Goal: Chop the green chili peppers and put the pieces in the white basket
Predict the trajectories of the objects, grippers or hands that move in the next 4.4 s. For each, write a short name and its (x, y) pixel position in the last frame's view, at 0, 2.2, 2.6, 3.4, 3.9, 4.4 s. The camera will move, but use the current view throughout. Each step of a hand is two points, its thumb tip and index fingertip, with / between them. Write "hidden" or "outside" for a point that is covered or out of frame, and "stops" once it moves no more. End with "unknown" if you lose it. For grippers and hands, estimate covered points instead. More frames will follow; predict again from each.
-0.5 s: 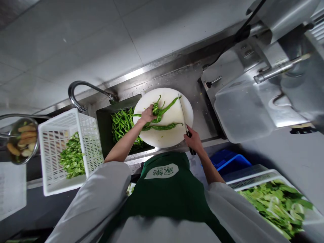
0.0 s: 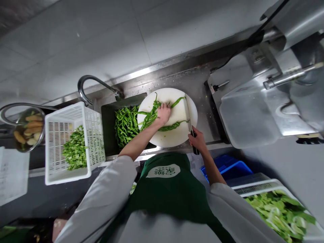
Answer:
steel cleaver with black handle: (189, 119) (186, 125) (186, 125) (187, 125) (190, 125) (188, 131)
bunch of green chili peppers: hidden hidden (163, 114) (161, 116) (166, 121) (167, 121)
right hand: (188, 136)/(188, 125) (194, 142)/(194, 144) (193, 142)/(193, 145) (193, 142)/(192, 145) (195, 143)/(194, 146) (198, 148)/(198, 149)

